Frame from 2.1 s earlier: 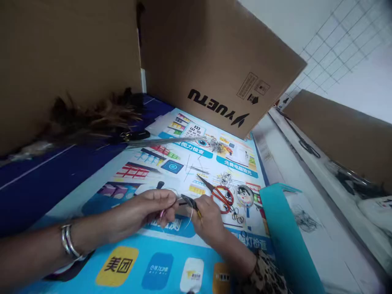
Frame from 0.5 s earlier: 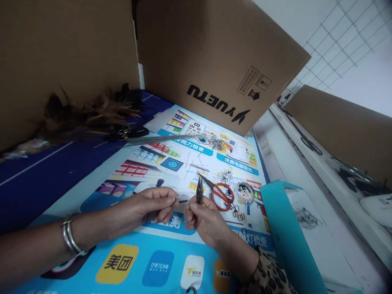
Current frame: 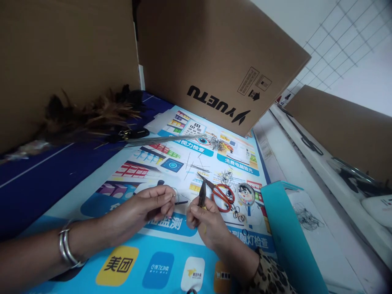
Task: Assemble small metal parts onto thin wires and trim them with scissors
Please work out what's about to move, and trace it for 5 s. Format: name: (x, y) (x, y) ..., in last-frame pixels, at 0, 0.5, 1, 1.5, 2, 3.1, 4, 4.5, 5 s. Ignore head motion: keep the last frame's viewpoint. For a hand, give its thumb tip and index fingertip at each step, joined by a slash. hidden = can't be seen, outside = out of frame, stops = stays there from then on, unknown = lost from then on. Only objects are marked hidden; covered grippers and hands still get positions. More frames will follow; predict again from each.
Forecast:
yellow-handled needle-nose pliers: (202, 200) (201, 201) (192, 206) (187, 208) (187, 209) (191, 205) stops
left hand: (175, 194)/(167, 208) (174, 195)/(164, 209) (171, 189)/(167, 202) (171, 203)/(174, 204) (173, 204)/(172, 212) (170, 202)/(175, 204) (167, 202)/(175, 202) (173, 202)/(177, 207) (176, 201)/(175, 212)
right hand: (192, 206)/(193, 208) (191, 205)/(191, 209) (192, 207)/(182, 218) (186, 213)/(180, 222) (184, 212)/(184, 222) (187, 209)/(185, 222) (190, 207)/(187, 225) (188, 209)/(189, 220) (188, 210)/(191, 221)

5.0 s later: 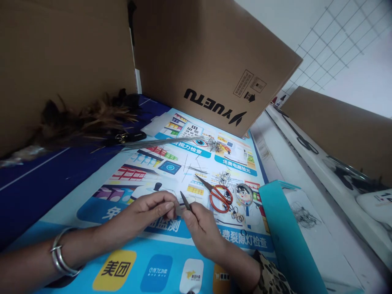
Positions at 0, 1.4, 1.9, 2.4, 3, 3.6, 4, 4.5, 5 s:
left hand: (173, 202)/(173, 214) (172, 205)/(173, 215) (165, 213)/(175, 209) (165, 213)/(174, 211) (163, 207)/(172, 205) (162, 208)/(172, 207) (162, 206)/(171, 206) stops
right hand: (185, 211)/(189, 222) (183, 213)/(187, 225) (182, 216)/(188, 228) (180, 217)/(187, 228) (183, 213)/(182, 226) (184, 213)/(181, 229) (184, 212)/(179, 229) (186, 211)/(181, 228) (187, 209)/(179, 231)

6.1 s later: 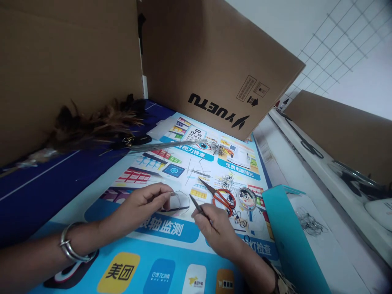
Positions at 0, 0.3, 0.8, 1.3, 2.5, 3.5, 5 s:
yellow-handled needle-nose pliers: (200, 211) (199, 207) (191, 212) (190, 213) (191, 212) (198, 203) hidden
thin wire loop with metal sleeve: (179, 201) (180, 202) (177, 204) (177, 204) (176, 204) (168, 199) (183, 202)
left hand: (172, 194)/(170, 203) (174, 197)/(172, 207) (172, 203)/(175, 210) (169, 205)/(176, 203) (175, 207)/(169, 220) (167, 196)/(170, 192) (182, 187)/(181, 193)
right hand: (194, 213)/(194, 222) (194, 210)/(196, 212) (187, 217)/(191, 223) (187, 217)/(191, 227) (187, 217)/(192, 219) (196, 207)/(200, 202) (191, 193)/(185, 196)

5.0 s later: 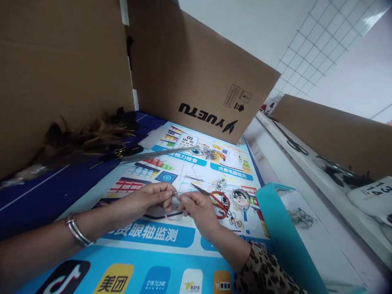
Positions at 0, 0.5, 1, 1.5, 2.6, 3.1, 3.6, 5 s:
thin wire loop with metal sleeve: (175, 206) (174, 204) (174, 205) (169, 213) (170, 214) (170, 215) (170, 215) (172, 210)
left hand: (174, 191)/(173, 198) (168, 198)/(158, 211) (168, 199)/(157, 213) (162, 206)/(156, 219) (166, 208)/(159, 220) (167, 210)/(158, 221) (169, 209)/(161, 221) (166, 206)/(154, 221)
right hand: (182, 196)/(178, 200) (184, 199)/(176, 208) (185, 201)/(183, 216) (181, 207)/(183, 226) (177, 210)/(175, 224) (174, 211)/(170, 220) (171, 211)/(172, 220) (177, 208)/(177, 218)

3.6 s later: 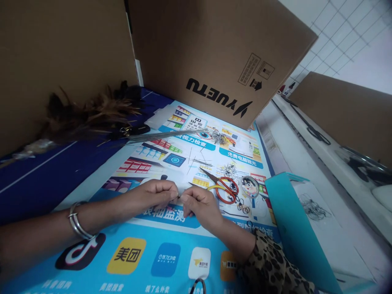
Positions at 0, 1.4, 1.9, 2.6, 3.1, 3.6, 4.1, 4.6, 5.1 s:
thin wire loop with metal sleeve: (180, 198) (182, 194) (183, 193) (183, 190) (183, 195) (186, 190) (182, 191) stops
left hand: (179, 193)/(171, 204) (176, 189)/(164, 203) (179, 186)/(171, 200) (174, 183)/(161, 198) (180, 189)/(171, 204) (176, 176)/(181, 196) (177, 183)/(170, 201) (176, 183)/(166, 199) (175, 184)/(169, 201)
right hand: (182, 195)/(182, 203) (188, 193)/(187, 202) (188, 186)/(183, 199) (195, 185)/(193, 200) (189, 188)/(186, 204) (197, 182)/(194, 195) (191, 185)/(187, 196) (193, 187)/(191, 200) (191, 190)/(186, 195)

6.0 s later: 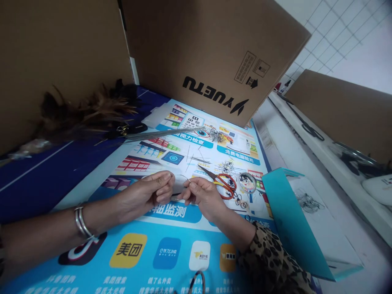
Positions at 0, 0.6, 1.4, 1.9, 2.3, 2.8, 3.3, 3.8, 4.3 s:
thin wire loop with metal sleeve: (179, 185) (174, 183) (169, 186) stops
left hand: (173, 174)/(165, 188) (174, 173)/(176, 176) (158, 182)/(165, 179) (158, 188)/(166, 186) unknown
right hand: (190, 183)/(186, 185) (182, 190)/(185, 179) (182, 196)/(180, 184) (175, 194)/(174, 186) (175, 191)/(175, 194) (175, 191)/(178, 199) (178, 191)/(175, 194) (178, 181)/(179, 178) (180, 178)/(179, 180)

